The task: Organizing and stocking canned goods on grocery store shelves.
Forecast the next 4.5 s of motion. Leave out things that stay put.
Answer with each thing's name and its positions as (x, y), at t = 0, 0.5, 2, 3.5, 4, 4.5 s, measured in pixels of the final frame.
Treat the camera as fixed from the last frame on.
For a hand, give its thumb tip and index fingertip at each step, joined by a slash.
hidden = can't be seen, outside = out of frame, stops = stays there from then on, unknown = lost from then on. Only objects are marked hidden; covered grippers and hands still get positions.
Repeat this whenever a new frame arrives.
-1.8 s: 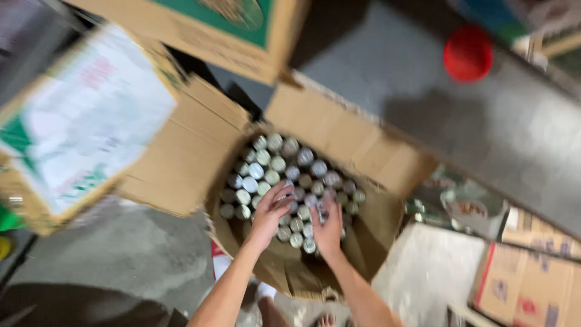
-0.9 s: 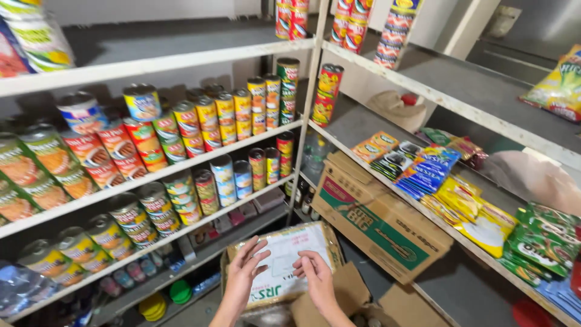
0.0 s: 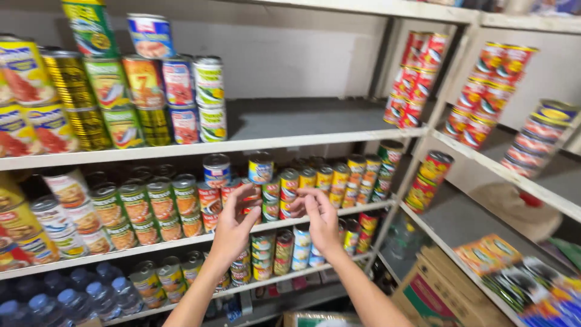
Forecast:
white Young's Town sardine can: (209, 82) (209, 82) (208, 109) (291, 239) outside outside
white Young's Town sardine can: (212, 124) (212, 124) (213, 138) (260, 242) outside outside
left hand: (258, 209)/(252, 186) (205, 142)/(197, 119) (188, 101)/(197, 95) (247, 218)/(266, 216) (371, 314)/(386, 323) outside
right hand: (309, 195)/(298, 191) (240, 109)/(239, 103) (210, 118)/(212, 116) (308, 227)/(297, 222) outside outside

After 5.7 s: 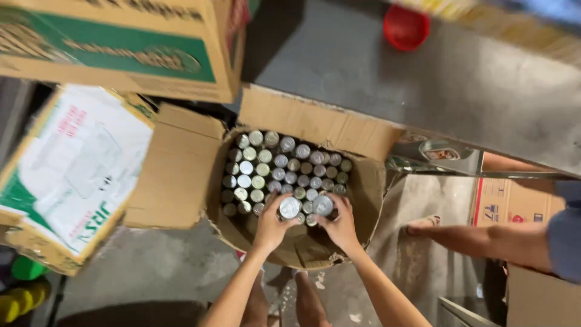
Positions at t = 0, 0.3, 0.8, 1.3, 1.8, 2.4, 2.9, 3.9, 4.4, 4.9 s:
white Young's Town sardine can: (322, 207) (338, 180) (331, 157) stops
white Young's Town sardine can: (290, 209) (309, 190) (315, 182) (320, 182) (329, 180) (347, 162) (345, 158) stops
left hand: (298, 220)/(289, 193) (316, 204)/(310, 183) (322, 196)/(315, 177) (324, 195)/(317, 177) (329, 193)/(319, 172) (327, 178)/(309, 161) (325, 180)/(308, 160) (324, 180)/(310, 160) (324, 184)/(310, 164) (285, 206)/(278, 191)
right hand: (314, 219)/(326, 196) (331, 189)/(341, 172) (324, 163)/(333, 149) (323, 164)/(335, 150) (330, 193)/(330, 173) (341, 169)/(349, 157) (337, 164)/(349, 155) (338, 167)/(346, 155) (347, 174)/(355, 163) (307, 218)/(310, 209)

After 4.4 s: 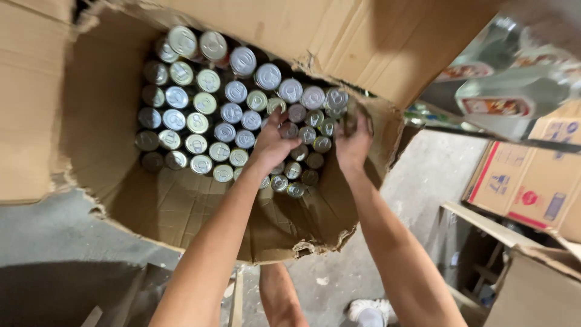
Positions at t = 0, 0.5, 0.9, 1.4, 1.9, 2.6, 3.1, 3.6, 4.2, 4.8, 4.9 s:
left hand: (299, 140)/(281, 104) (213, 185)/(205, 153) unknown
right hand: (339, 126)/(355, 109) (257, 206)/(265, 189) unknown

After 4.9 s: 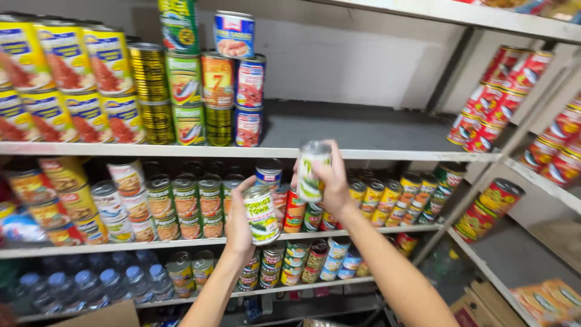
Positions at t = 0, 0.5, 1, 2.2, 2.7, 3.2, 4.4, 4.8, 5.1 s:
white Young's Town sardine can: (261, 214) (322, 286) outside outside outside outside outside outside outside
white Young's Town sardine can: (313, 172) (364, 289) outside outside outside outside outside outside outside
left hand: (233, 189)/(256, 178) (310, 249)/(338, 259) outside outside outside outside outside outside outside
right hand: (316, 163)/(311, 150) (381, 276)/(364, 261) outside outside outside outside outside outside outside

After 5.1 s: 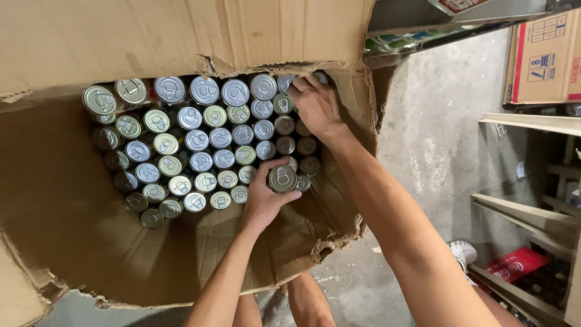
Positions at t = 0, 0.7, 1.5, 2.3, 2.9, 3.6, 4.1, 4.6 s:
white Young's Town sardine can: (282, 179) (299, 143) (308, 106) (311, 108) (309, 107) (311, 110) (311, 110) hidden
left hand: (300, 195)/(288, 163) (314, 159)/(298, 129) (307, 125)/(300, 100) (309, 132)/(298, 104) (308, 136)/(298, 106) (299, 143)/(293, 120) outside/(113, 254) unknown
right hand: (300, 100)/(296, 96) (317, 142)/(312, 136) (320, 109)/(321, 108) (324, 112)/(326, 108) (324, 109)/(324, 104) (335, 124)/(326, 120) outside/(227, 273) unknown

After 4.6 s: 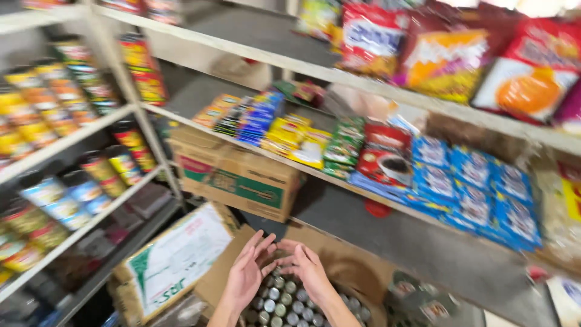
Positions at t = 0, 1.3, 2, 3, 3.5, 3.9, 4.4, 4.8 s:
left hand: (252, 247)/(262, 232) outside unknown
right hand: (299, 245)/(283, 243) outside unknown

